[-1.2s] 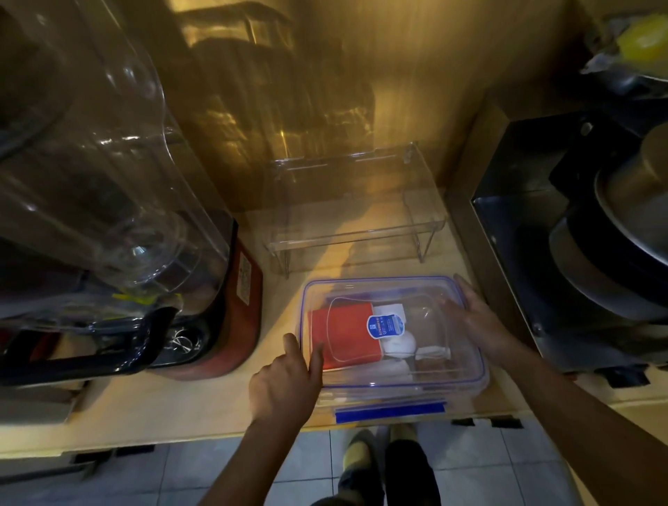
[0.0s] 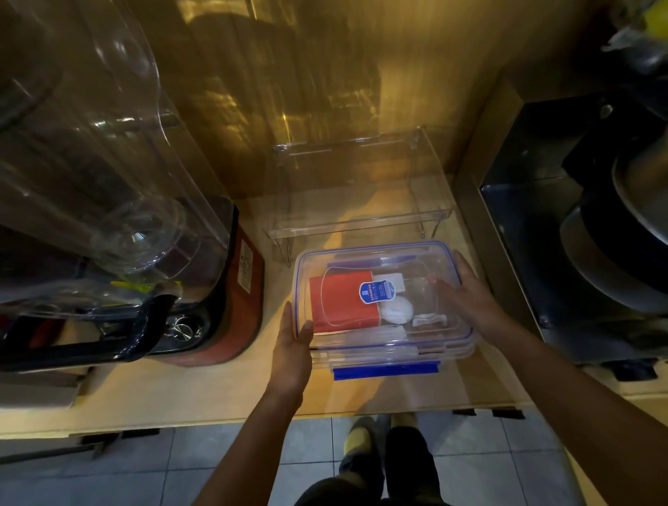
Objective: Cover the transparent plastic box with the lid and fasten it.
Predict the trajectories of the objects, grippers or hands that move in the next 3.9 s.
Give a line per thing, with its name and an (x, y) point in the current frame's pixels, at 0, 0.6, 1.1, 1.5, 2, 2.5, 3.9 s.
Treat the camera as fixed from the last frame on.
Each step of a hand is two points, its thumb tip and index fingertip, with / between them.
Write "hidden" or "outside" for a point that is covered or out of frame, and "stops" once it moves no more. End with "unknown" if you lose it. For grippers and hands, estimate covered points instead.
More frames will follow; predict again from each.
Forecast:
clear plastic lid with blue clips: (381, 297) (381, 302) (380, 295) (382, 301) (380, 304) (385, 307) (379, 314)
left hand: (311, 317)/(292, 296) (309, 324)/(298, 301) (305, 316)/(300, 295) (306, 329)/(302, 303) (316, 333)/(299, 334) (351, 302)/(321, 262) (359, 329)/(343, 295)
right hand: (425, 273)/(446, 248) (426, 276)/(451, 248) (432, 270)/(432, 249) (437, 279)/(431, 254) (438, 283)/(449, 255) (430, 283)/(447, 250) (385, 263)/(391, 247)

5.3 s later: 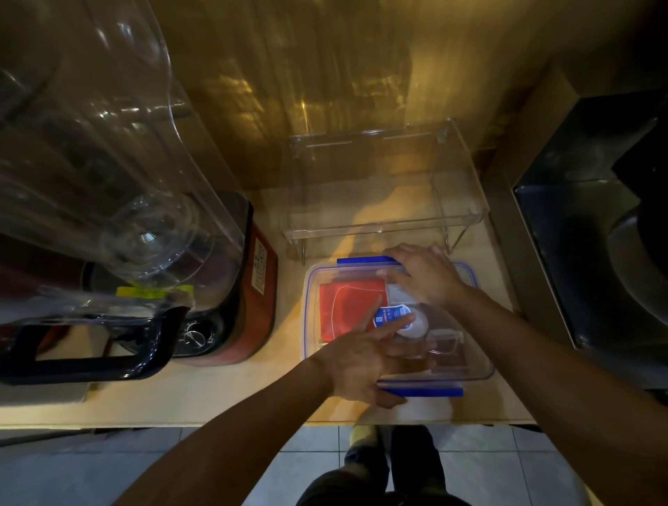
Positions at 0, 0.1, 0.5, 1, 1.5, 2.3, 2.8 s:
clear plastic lid with blue clips: (397, 322) (396, 322) (397, 322) (396, 323) (401, 327) (398, 99) (383, 144)
transparent plastic box with contents: (395, 328) (395, 328) (395, 328) (396, 330) (401, 336) (397, 138) (383, 170)
left hand: (399, 393)/(426, 350) (400, 393)/(427, 349) (400, 387)/(425, 353) (329, 302)/(314, 274) (328, 307)/(316, 281) (289, 84)/(272, 64) (301, 117)/(290, 117)
right hand: (377, 268)/(381, 251) (378, 267)/(381, 251) (379, 267)/(383, 254) (460, 281)/(462, 281) (468, 289)/(461, 298) (486, 57)/(484, 69) (448, 114)/(450, 119)

